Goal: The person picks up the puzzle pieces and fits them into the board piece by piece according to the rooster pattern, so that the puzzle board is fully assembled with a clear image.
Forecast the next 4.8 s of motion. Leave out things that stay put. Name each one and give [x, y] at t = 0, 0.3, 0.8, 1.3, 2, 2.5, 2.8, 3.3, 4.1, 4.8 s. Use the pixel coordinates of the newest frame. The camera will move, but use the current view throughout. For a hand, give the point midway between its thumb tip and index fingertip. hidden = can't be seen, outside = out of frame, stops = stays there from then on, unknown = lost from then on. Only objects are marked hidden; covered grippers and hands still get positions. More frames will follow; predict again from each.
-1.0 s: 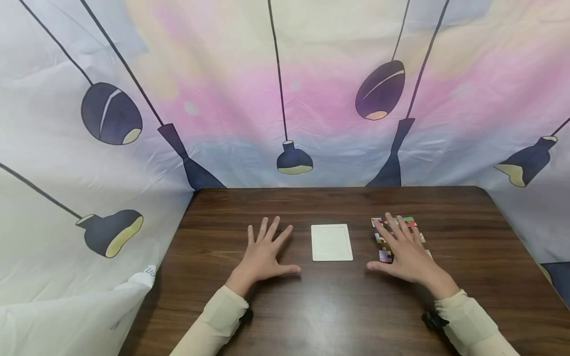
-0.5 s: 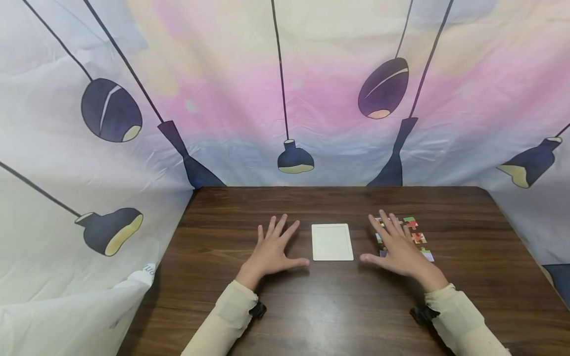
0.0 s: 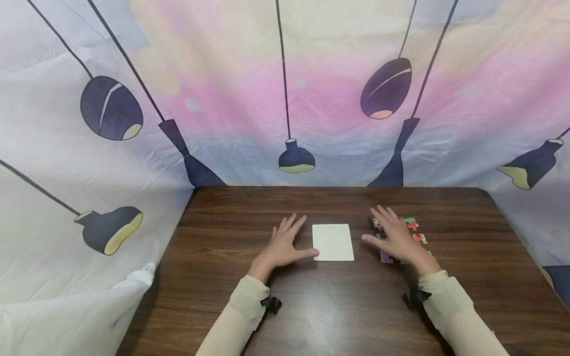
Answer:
pastel corner puzzle piece with red spot: [377, 223] [377, 223] [376, 221] [370, 220] [363, 224] [349, 227] [342, 229] [331, 233] [323, 233] [319, 231]
right hand: [362, 224] [368, 224] [366, 224] [362, 224] [355, 225] [342, 229] [335, 231] [322, 236] [315, 236] [310, 235]

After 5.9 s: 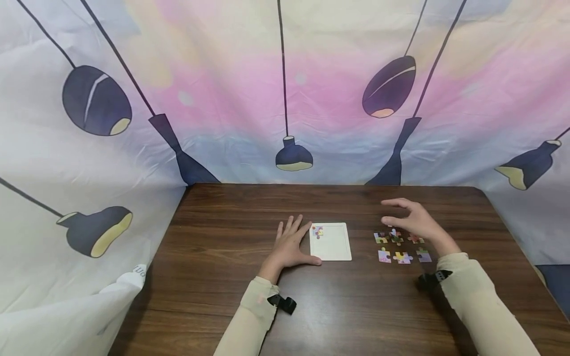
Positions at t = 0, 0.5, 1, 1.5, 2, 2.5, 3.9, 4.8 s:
light blue edge puzzle piece: [392, 222] [392, 222] [392, 222] [392, 222] [392, 221] [391, 220] [367, 210] [341, 223]
right hand: [377, 212] [394, 214] [390, 216] [388, 220] [389, 223] [389, 223] [365, 213] [337, 225]

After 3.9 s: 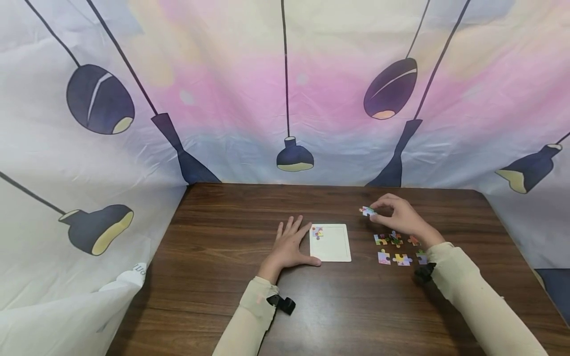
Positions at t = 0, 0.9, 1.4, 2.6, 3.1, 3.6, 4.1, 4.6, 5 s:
light blue edge puzzle piece: [367, 212] [341, 224] [335, 229] [328, 231] stops
right hand: [365, 214] [337, 226] [328, 230] [322, 233] [321, 235] [321, 232] [357, 216] [405, 215] [409, 221]

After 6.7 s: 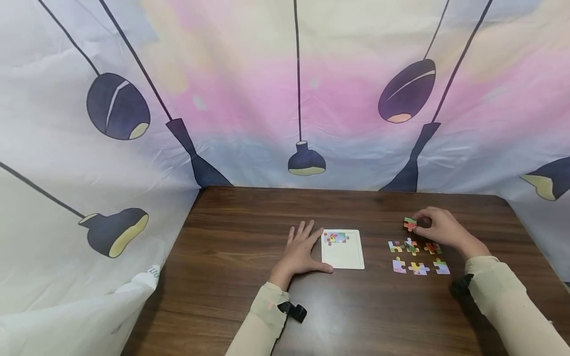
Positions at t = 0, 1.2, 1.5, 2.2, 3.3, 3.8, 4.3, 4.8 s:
green and red corner puzzle piece: [410, 224] [388, 223] [382, 224] [360, 235] [351, 238] stops
right hand: [406, 225] [385, 225] [379, 225] [357, 236] [347, 238] stops

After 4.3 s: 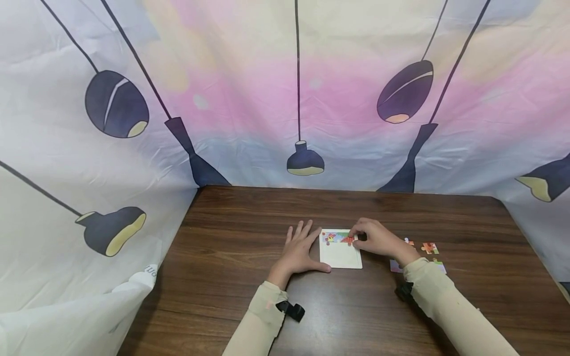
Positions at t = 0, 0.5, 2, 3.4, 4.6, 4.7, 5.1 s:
purple, yellow and green edge puzzle piece: hidden hidden [392, 245] [363, 242] [333, 246] stops
right hand: [344, 242] [345, 240] [388, 248] [360, 244] [330, 247] stops

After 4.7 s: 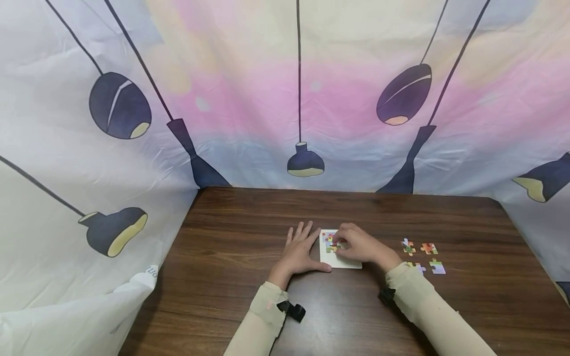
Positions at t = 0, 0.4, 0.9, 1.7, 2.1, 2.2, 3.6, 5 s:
right hand: [329, 248] [326, 249] [324, 249] [322, 250] [321, 251] [321, 251] [339, 234] [403, 250]

